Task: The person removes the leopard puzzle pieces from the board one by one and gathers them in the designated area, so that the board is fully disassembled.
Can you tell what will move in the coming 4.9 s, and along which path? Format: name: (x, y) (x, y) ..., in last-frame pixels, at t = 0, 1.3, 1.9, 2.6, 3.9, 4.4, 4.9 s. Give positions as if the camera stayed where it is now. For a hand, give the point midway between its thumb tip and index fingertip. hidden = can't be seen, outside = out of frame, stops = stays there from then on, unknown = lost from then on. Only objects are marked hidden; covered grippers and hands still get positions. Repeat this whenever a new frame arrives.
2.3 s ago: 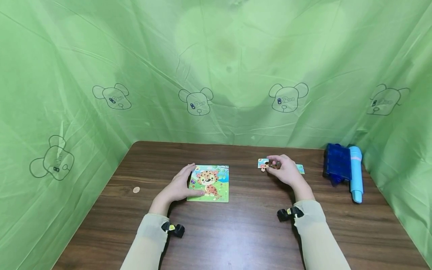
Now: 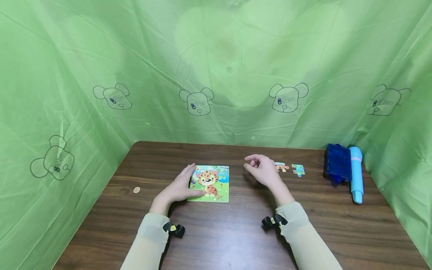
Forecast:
left hand: (199, 179) (205, 186) stops
right hand: (244, 163) (221, 184) (221, 185) (221, 184) (221, 182) (223, 181) (225, 178)

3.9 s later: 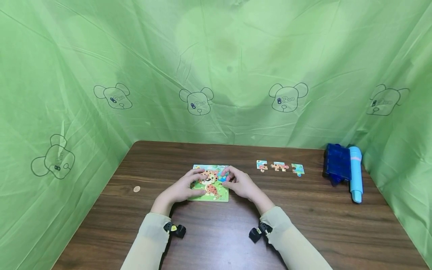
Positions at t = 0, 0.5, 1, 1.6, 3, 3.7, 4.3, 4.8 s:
green and blue edge puzzle piece: (223, 178) (223, 178) (224, 177) (244, 170) (301, 179) (300, 184) stops
right hand: (221, 181) (223, 180) (225, 177) (247, 170) (306, 176) (305, 183) stops

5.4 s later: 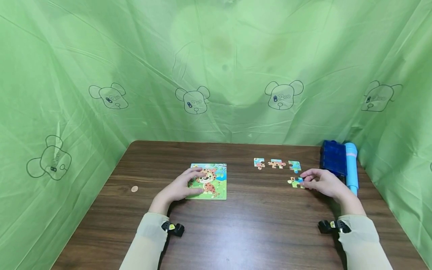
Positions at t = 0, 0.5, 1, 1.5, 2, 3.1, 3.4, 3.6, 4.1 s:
right hand: (301, 182) (298, 176) (274, 174) (227, 170) (210, 176) (209, 182) stops

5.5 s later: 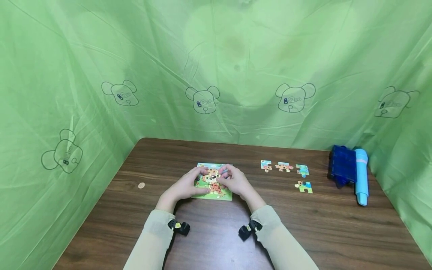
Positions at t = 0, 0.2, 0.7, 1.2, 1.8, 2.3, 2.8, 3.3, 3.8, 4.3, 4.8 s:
leopard face puzzle piece: (214, 178) (214, 178) (216, 177) (220, 173) (249, 173) (264, 176) (272, 177) (285, 177) stops
right hand: (217, 179) (216, 178) (218, 177) (223, 171) (252, 170) (267, 173) (275, 175) (288, 175) (287, 179) stops

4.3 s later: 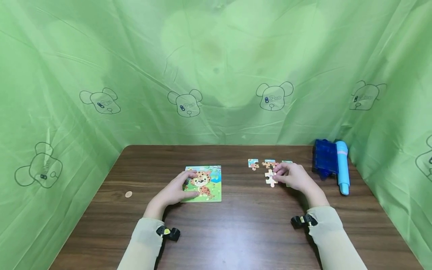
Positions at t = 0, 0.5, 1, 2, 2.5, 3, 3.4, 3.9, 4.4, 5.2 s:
right hand: (274, 176) (274, 176) (274, 178) (274, 175) (269, 168) (255, 173) (236, 180) (203, 179) (194, 184) (193, 184)

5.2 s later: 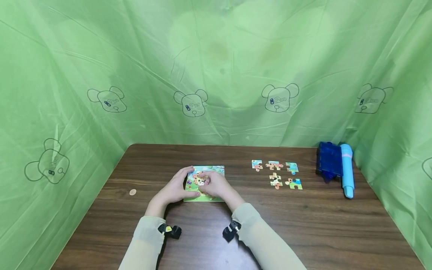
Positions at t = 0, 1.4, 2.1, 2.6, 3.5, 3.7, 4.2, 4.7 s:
green edge puzzle piece with leopard cheek: (192, 182) (193, 181) (198, 177) (216, 175) (254, 172) (256, 175) (258, 179) (259, 179)
right hand: (197, 184) (197, 181) (201, 177) (217, 173) (257, 170) (261, 172) (262, 178) (263, 178)

